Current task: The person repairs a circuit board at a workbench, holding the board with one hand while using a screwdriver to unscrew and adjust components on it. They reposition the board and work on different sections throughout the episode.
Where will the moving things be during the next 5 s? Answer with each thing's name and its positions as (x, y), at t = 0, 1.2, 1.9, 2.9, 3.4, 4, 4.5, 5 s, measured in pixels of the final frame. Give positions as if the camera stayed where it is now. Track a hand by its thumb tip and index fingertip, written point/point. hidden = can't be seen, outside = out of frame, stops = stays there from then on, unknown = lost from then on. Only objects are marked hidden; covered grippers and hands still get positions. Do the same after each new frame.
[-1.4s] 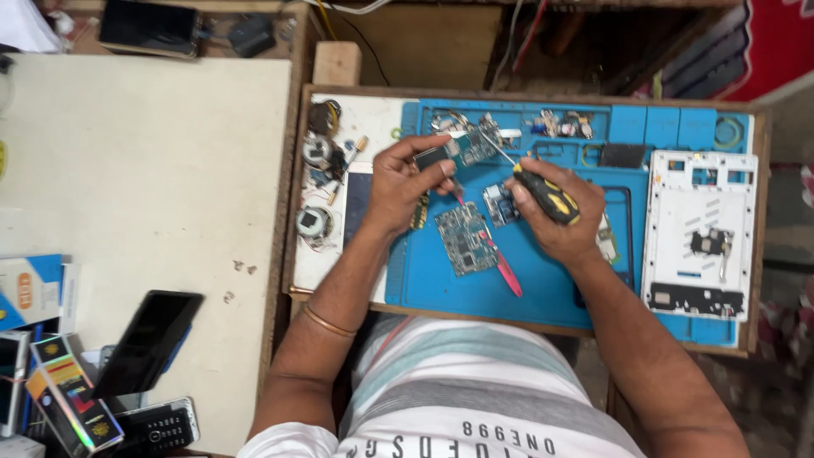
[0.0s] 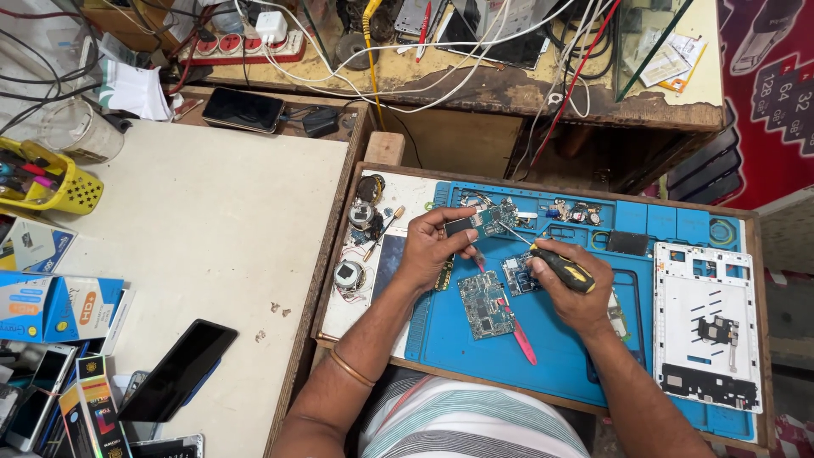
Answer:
teal circuit board with small black screen: (483, 221) (505, 257) (512, 260) (515, 254) (514, 254) (519, 258) (517, 261) (512, 260)
black and yellow screwdriver: (547, 258) (540, 242) (539, 246) (543, 243) (545, 245) (555, 248) (552, 252) (542, 248)
left hand: (472, 232)/(474, 212) (496, 267)/(502, 247) (500, 269)/(506, 245) (496, 250)/(499, 245) (495, 248)/(497, 235) (490, 248)/(495, 235) (489, 247)/(493, 235) (483, 237)/(489, 228)

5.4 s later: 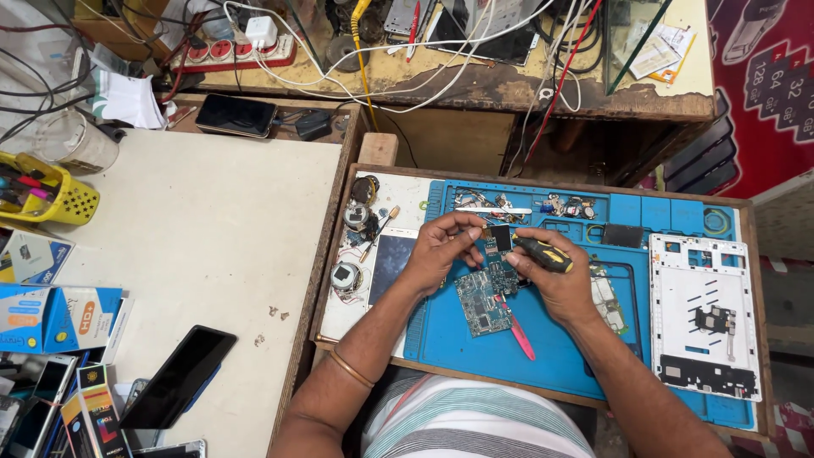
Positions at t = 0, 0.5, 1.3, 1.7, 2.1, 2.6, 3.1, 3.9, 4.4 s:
teal circuit board with small black screen: (501, 258) (497, 260) (497, 259) (497, 259) (496, 259) (496, 262) (498, 263) (500, 260) (488, 240)
left hand: (475, 232)/(483, 224) (474, 235)/(481, 226) (473, 233)/(472, 214) (472, 231)/(472, 216) (471, 232)/(468, 216) (470, 236)/(466, 219) (469, 235)/(465, 215) (490, 254)/(484, 250) (475, 229)/(471, 229)

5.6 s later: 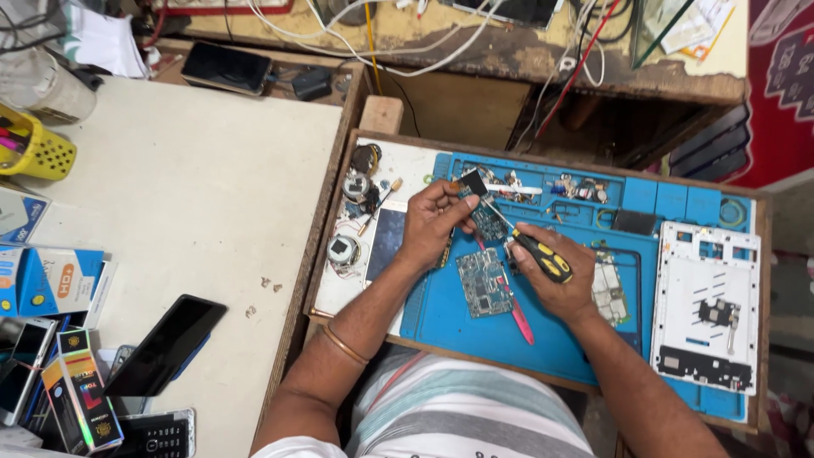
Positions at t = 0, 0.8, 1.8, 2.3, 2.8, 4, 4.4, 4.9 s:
teal circuit board with small black screen: (483, 206) (508, 239) (499, 251) (496, 254) (501, 242) hidden hidden hidden
black and yellow screwdriver: (529, 243) (542, 228) (531, 238) (531, 244) (537, 234) (427, 286) (434, 294) (439, 295)
left hand: (472, 200)/(468, 201) (497, 236)/(493, 229) unknown
right hand: (515, 251)/(520, 227) (517, 238)/(524, 216) (507, 248)/(515, 226) (503, 252)/(512, 229) (511, 244)/(520, 223) (411, 304)/(403, 291) (416, 310)/(413, 301) (424, 309)/(417, 298)

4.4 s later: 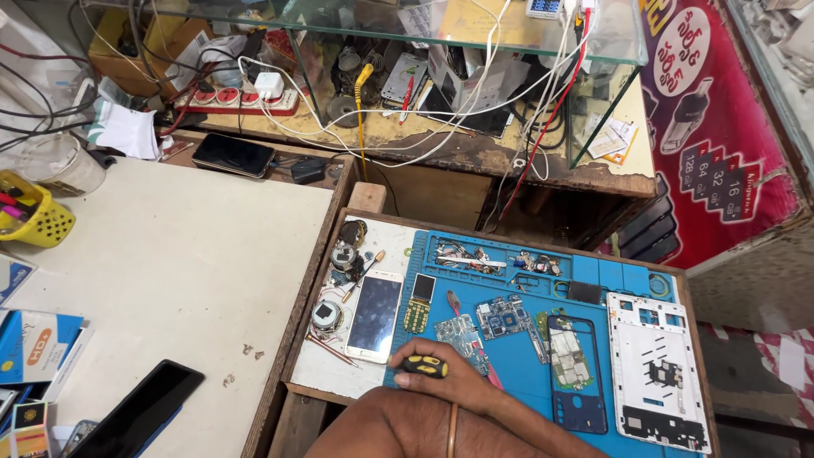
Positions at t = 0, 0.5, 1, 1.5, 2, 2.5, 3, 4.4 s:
teal circuit board with small black screen: hidden hidden hidden (608, 351) (474, 294) (486, 302) (489, 302) (477, 296)
black and yellow screwdriver: (415, 364) (419, 365) (422, 367) (491, 323) (524, 276) (520, 289) (527, 287) (505, 295)
left hand: outside outside outside (609, 384)/(608, 374) (486, 278)/(485, 277) (492, 291)/(495, 290) (489, 290)/(494, 289) (467, 281)/(475, 283)
right hand: (398, 380)/(394, 373) (405, 379)/(398, 369) (408, 382)/(402, 373) (481, 329)/(472, 319) (504, 281)/(511, 261) (502, 294)/(504, 276) (507, 291)/(512, 274) (481, 305)/(485, 276)

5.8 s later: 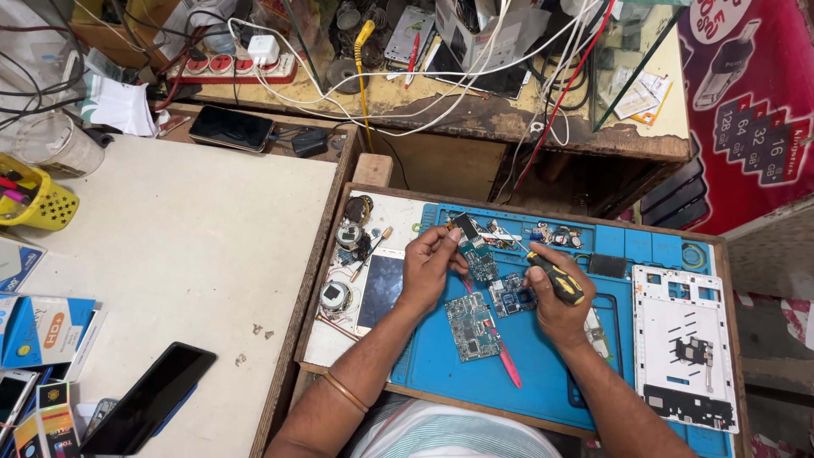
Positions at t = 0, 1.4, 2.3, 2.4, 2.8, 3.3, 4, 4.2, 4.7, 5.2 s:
teal circuit board with small black screen: (474, 249) (472, 249) (466, 244) (468, 243) (466, 239) (501, 278) (505, 285) (507, 284) (505, 287) (501, 266)
black and yellow screwdriver: (544, 267) (526, 275) (524, 275) (526, 273) (535, 266) (527, 267) (527, 268) (528, 267) (525, 268) (525, 259)
left hand: (456, 234)/(462, 245) (456, 235)/(462, 246) (448, 230)/(454, 240) (448, 229)/(454, 240) (447, 226)/(453, 238) (488, 263)/(492, 269) (493, 274)/(498, 251) (495, 278)/(502, 250) (492, 272)/(500, 256) (481, 258)/(488, 235)
right hand: (532, 268)/(532, 245) (514, 280)/(514, 260) (511, 281)/(512, 261) (513, 277)/(513, 258) (522, 269)/(522, 250) (508, 274)/(511, 251) (507, 278)/(510, 255) (509, 276)/(512, 254) (505, 279)/(508, 257) (506, 273)/(510, 248)

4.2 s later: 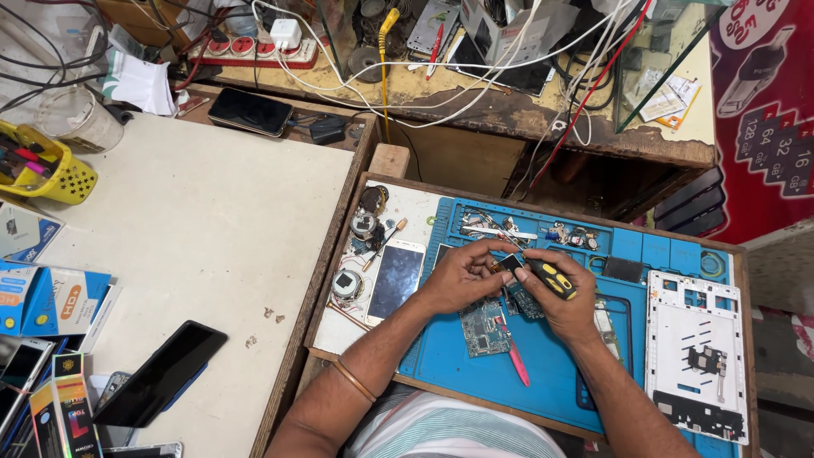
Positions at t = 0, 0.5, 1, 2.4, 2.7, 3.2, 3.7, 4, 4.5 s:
teal circuit board with small black screen: (519, 285) (516, 288) (513, 267) (516, 267) (516, 266) (514, 266) (488, 232) (492, 239) (483, 230)
left hand: (507, 279)/(515, 251) (504, 273)/(513, 257) (494, 258)/(502, 235) (499, 268)/(501, 237) (499, 268)/(497, 229) (501, 269)/(502, 262) (471, 234)/(470, 232) (475, 239)/(474, 237) (467, 232)/(466, 229)

